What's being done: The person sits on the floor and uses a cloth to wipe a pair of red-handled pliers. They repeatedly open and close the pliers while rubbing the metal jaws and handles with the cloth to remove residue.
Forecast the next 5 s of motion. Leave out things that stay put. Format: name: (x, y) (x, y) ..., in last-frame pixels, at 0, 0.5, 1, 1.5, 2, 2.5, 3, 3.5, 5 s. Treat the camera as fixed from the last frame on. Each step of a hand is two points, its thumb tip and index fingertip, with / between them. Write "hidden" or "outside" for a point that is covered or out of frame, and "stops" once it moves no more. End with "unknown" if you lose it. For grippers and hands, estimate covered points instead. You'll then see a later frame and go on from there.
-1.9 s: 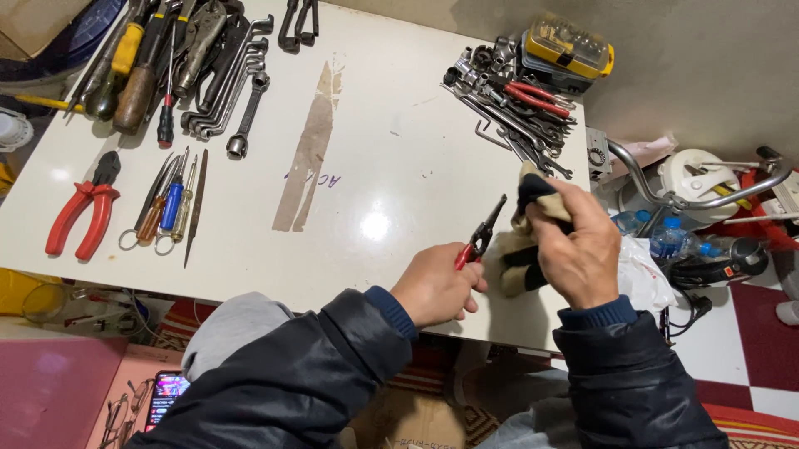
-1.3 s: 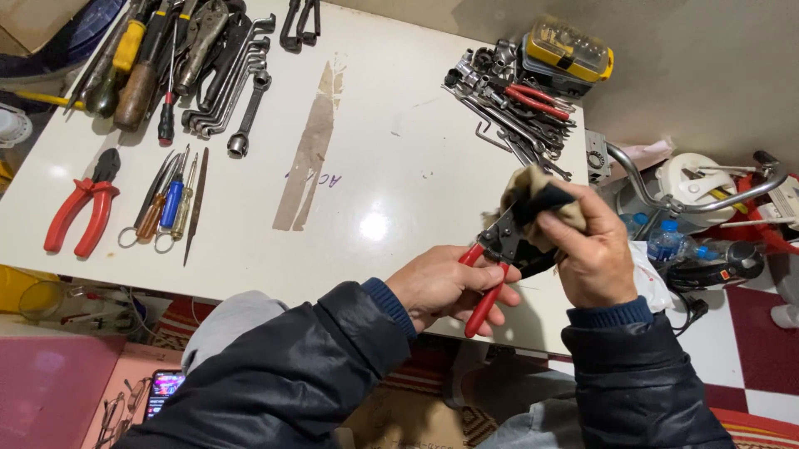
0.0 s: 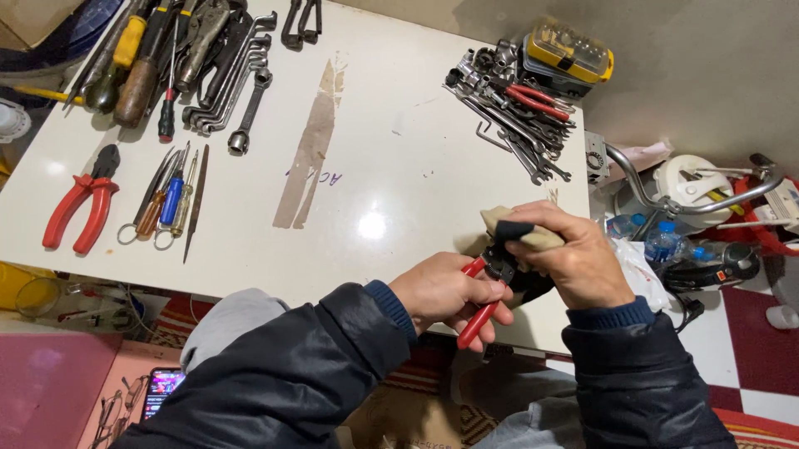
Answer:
red-handled wire stripper pliers: (492, 269) (492, 263) (488, 249) (486, 249) (479, 249) (483, 252) (482, 245) (476, 239) (467, 227)
beige and black cloth: (521, 244) (520, 241) (535, 229) (530, 228) (508, 234) (522, 238) (515, 233) (507, 244) (507, 245)
left hand: (505, 287)/(507, 297) (506, 280)/(507, 291) (506, 268)/(508, 277) (501, 267)/(500, 276) (494, 262)/(494, 269) (493, 269)/(493, 277) (492, 260)/(493, 271) (489, 258)/(492, 267) (477, 244)/(486, 253)
right hand: (504, 245)/(507, 219) (512, 236)/(516, 205) (531, 208)/(535, 187) (530, 201)/(533, 192) (500, 217)/(498, 198) (518, 209)/(515, 190) (507, 219)/(505, 203) (489, 235)/(485, 220) (491, 235)/(490, 223)

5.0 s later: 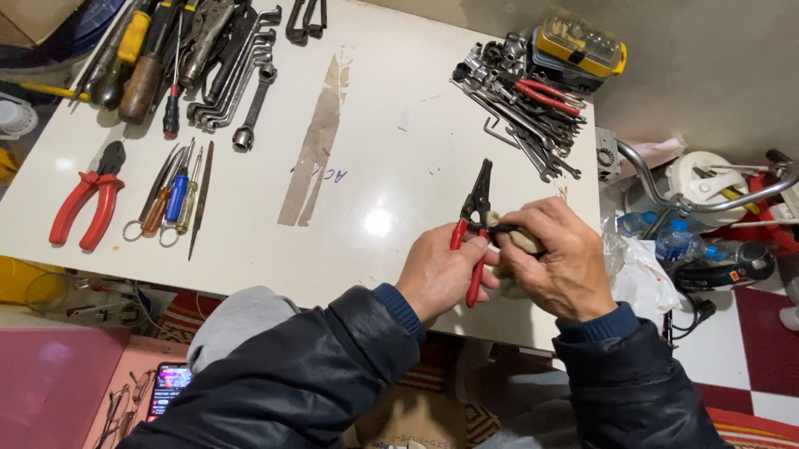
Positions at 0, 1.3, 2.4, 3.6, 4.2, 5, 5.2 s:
red-handled wire stripper pliers: (473, 223) (478, 229) (483, 228) (494, 233) (472, 225) (444, 203) (449, 204)
beige and black cloth: (514, 242) (501, 244) (524, 243) (554, 211) (509, 221) (502, 230) (498, 241)
left hand: (483, 241)/(493, 249) (470, 248)/(472, 260) (494, 240)/(499, 250) (509, 243)/(517, 252) (490, 233)/(489, 242) (489, 220)/(473, 216) (487, 223)/(473, 217)
right hand: (498, 232)/(497, 220) (481, 227)/(478, 215) (504, 224)/(503, 211) (587, 185)/(592, 173) (515, 226)/(522, 202) (498, 244)/(533, 171) (516, 230)/(525, 190)

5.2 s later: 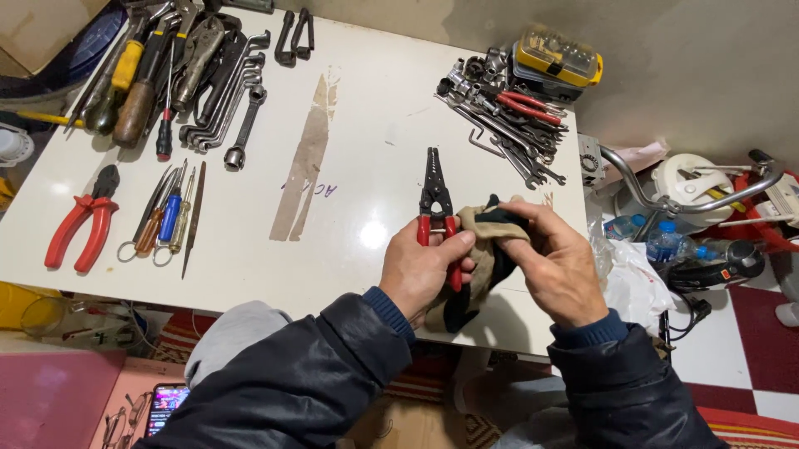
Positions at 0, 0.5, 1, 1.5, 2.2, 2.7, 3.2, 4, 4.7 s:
red-handled wire stripper pliers: (436, 215) (424, 194) (429, 189) (477, 224) (465, 208) (469, 191) (460, 198) (455, 188) (468, 196)
beige and black cloth: (484, 249) (497, 253) (491, 270) (479, 223) (479, 209) (485, 191) (486, 192) (471, 191) (482, 194)
left hand: (473, 232)/(460, 227) (454, 218)/(443, 205) (460, 210)/(452, 205) (492, 256)/(490, 262) (483, 224)/(484, 238) (490, 211)/(491, 222) (481, 219)/(480, 235) (473, 211)/(473, 230) (479, 216)/(478, 230)
right hand: (501, 237)/(508, 199) (533, 219)/(532, 217) (514, 226)/(524, 226) (487, 217)/(493, 205) (478, 198)/(485, 183) (489, 187)/(486, 174) (484, 193)/(480, 173) (472, 199)/(471, 181) (482, 188)/(486, 175)

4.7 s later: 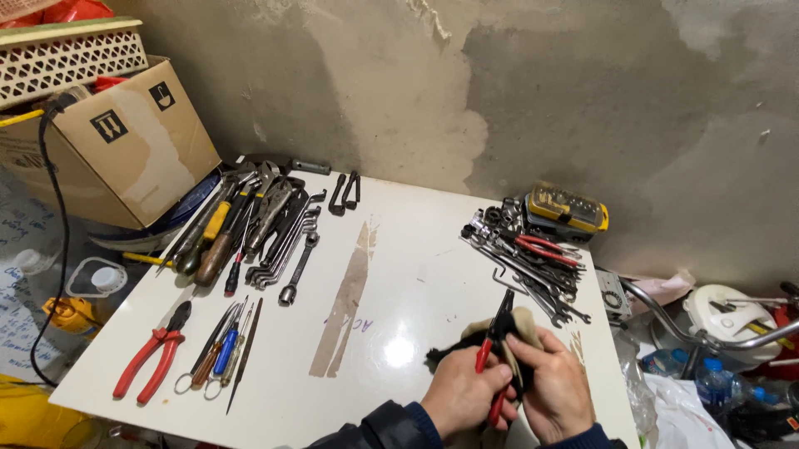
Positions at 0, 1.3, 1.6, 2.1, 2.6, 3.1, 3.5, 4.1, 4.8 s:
red-handled wire stripper pliers: (496, 345) (484, 341) (488, 349) (480, 348) (482, 346) (480, 347) (485, 337) (482, 345) (480, 342)
beige and black cloth: (509, 343) (510, 334) (516, 333) (507, 335) (509, 331) (503, 335) (519, 328) (511, 344) (508, 351)
left hand: (507, 366)/(508, 380) (503, 360)/(500, 369) (508, 369)/(507, 376) (497, 370)/(495, 379) (501, 368)/(499, 376) (497, 367)/(494, 380) (501, 355)/(501, 366) stops
right hand: (509, 338)/(511, 323) (503, 333)/(508, 319) (507, 323)/(513, 319) (496, 328)/(505, 316) (497, 328)/(511, 310) (490, 339)/(504, 321) (507, 324)/(510, 304) (502, 344)/(497, 329) (503, 348)/(489, 330)

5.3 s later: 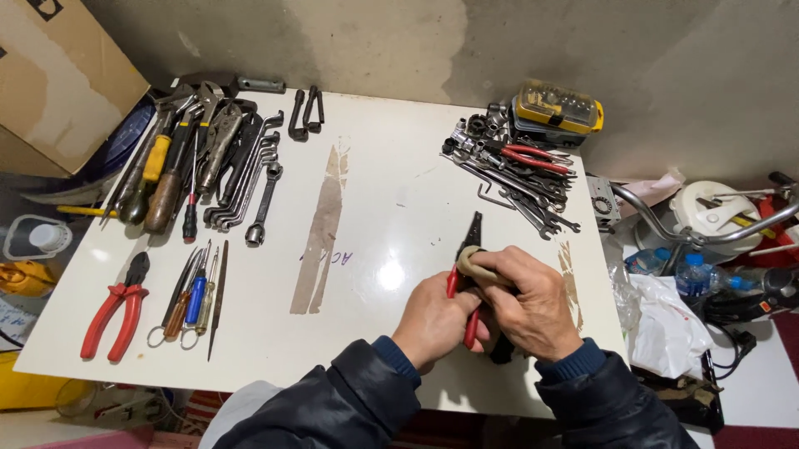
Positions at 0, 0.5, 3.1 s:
red-handled wire stripper pliers: (466, 271) (441, 248) (443, 253)
left hand: (478, 296)/(484, 297) (463, 247)/(468, 270) (481, 273)/(478, 272)
right hand: (479, 274)/(464, 260) (479, 268)/(470, 245) unknown

